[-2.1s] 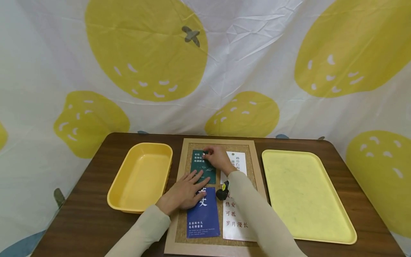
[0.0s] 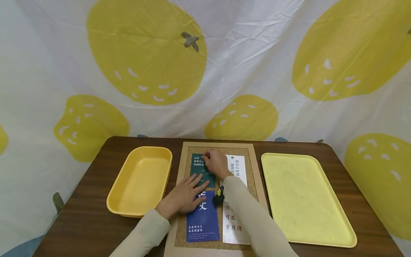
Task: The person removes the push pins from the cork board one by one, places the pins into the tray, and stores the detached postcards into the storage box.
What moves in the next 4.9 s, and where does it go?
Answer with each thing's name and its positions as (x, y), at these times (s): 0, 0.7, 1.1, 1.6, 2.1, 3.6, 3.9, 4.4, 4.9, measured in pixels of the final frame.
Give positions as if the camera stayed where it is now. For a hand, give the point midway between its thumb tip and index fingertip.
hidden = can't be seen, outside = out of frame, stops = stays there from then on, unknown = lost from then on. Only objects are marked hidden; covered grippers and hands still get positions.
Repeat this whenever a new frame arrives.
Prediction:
metal push pin: (204, 157) (203, 157) (203, 157) (204, 156) (203, 157) (203, 154) (205, 153) (213, 151) (221, 150)
right hand: (205, 155) (205, 155) (205, 155) (205, 155) (205, 155) (205, 152) (207, 151) (214, 150) (222, 149)

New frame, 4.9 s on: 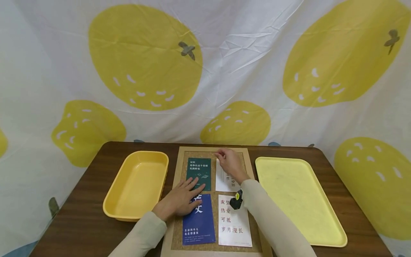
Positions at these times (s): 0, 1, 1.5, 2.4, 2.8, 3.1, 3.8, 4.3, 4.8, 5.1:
metal push pin: (216, 154) (241, 155) (256, 162) (273, 171) (274, 173) (274, 173) (273, 173) hidden hidden hidden
right hand: (217, 153) (241, 154) (255, 160) (271, 168) (272, 169) (272, 169) (271, 169) (267, 167) (256, 163) (247, 162)

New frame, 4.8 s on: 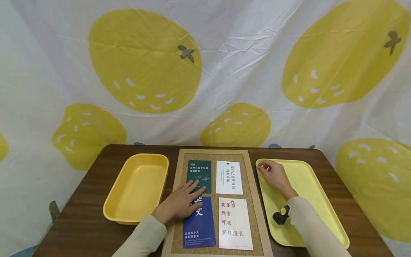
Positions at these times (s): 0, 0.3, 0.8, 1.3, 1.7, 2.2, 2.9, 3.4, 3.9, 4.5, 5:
right hand: (257, 165) (247, 164) (230, 161) (218, 163) (213, 164) (212, 162) (211, 162) (210, 160) (210, 161) (207, 166) (208, 166)

